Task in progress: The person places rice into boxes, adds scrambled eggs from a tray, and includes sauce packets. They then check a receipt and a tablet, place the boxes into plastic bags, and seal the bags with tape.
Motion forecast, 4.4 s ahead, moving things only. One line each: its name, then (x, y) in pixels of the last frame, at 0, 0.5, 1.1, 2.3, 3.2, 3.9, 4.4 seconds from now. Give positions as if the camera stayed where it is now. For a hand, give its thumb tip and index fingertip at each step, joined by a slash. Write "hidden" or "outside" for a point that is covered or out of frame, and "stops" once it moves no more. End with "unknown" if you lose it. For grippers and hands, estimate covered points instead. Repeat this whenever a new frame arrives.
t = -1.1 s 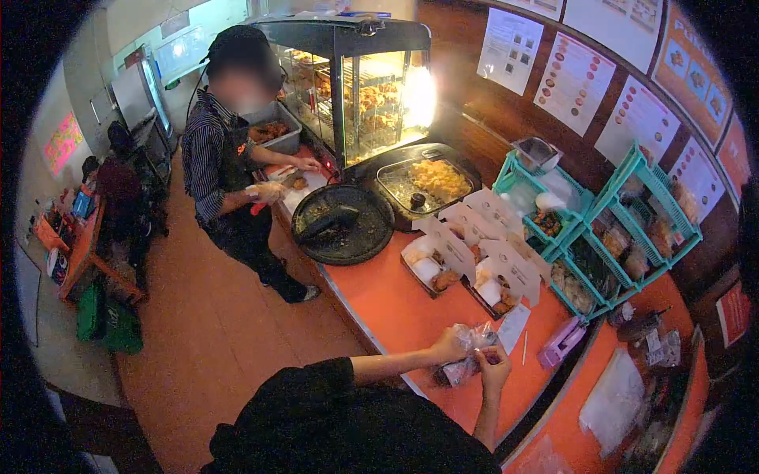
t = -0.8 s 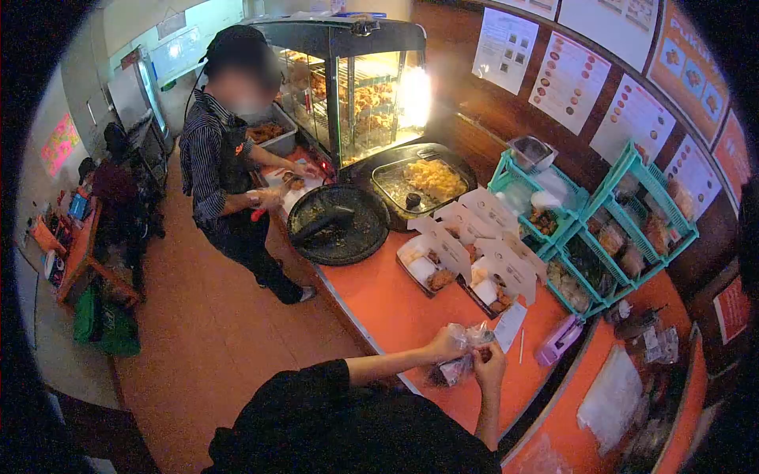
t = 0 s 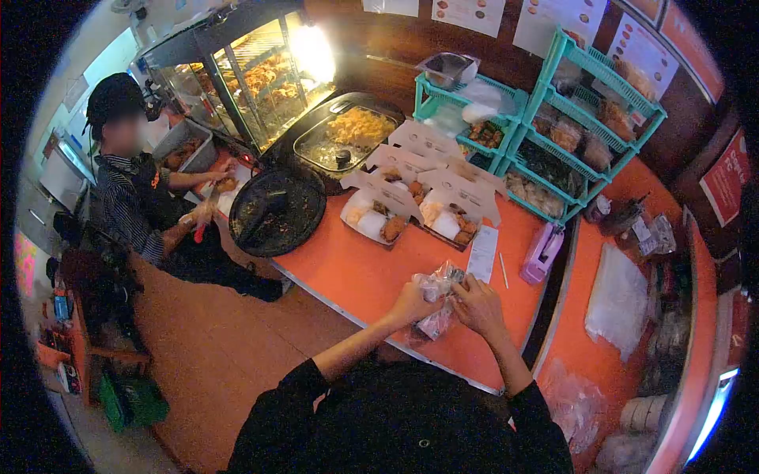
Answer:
clear plastic bag of cutlery: (436, 301) (436, 299) (424, 285) (408, 276) stops
left hand: (444, 300)/(435, 290) (442, 299)/(436, 286) (428, 281)/(422, 277) (514, 288)/(508, 290) (531, 288)/(529, 286) (257, 158)/(250, 151) (202, 109)/(196, 103)
right hand: (454, 299)/(457, 288) (448, 306)/(452, 301) (449, 296)/(444, 296) (544, 286)/(541, 288) (523, 310)/(521, 316) (312, 141)/(303, 96) (237, 93)/(252, 73)

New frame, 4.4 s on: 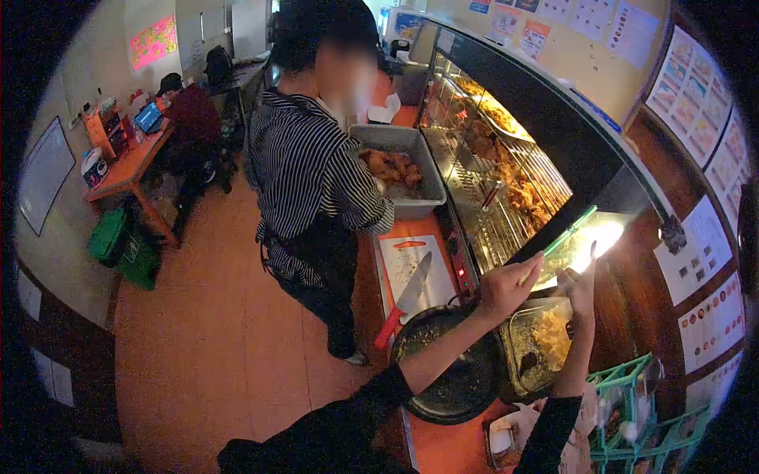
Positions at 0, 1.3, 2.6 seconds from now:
left hand: (537, 267)/(539, 251) (533, 395)/(539, 384) outside
right hand: (560, 270)/(580, 256) (515, 434)/(510, 436) outside

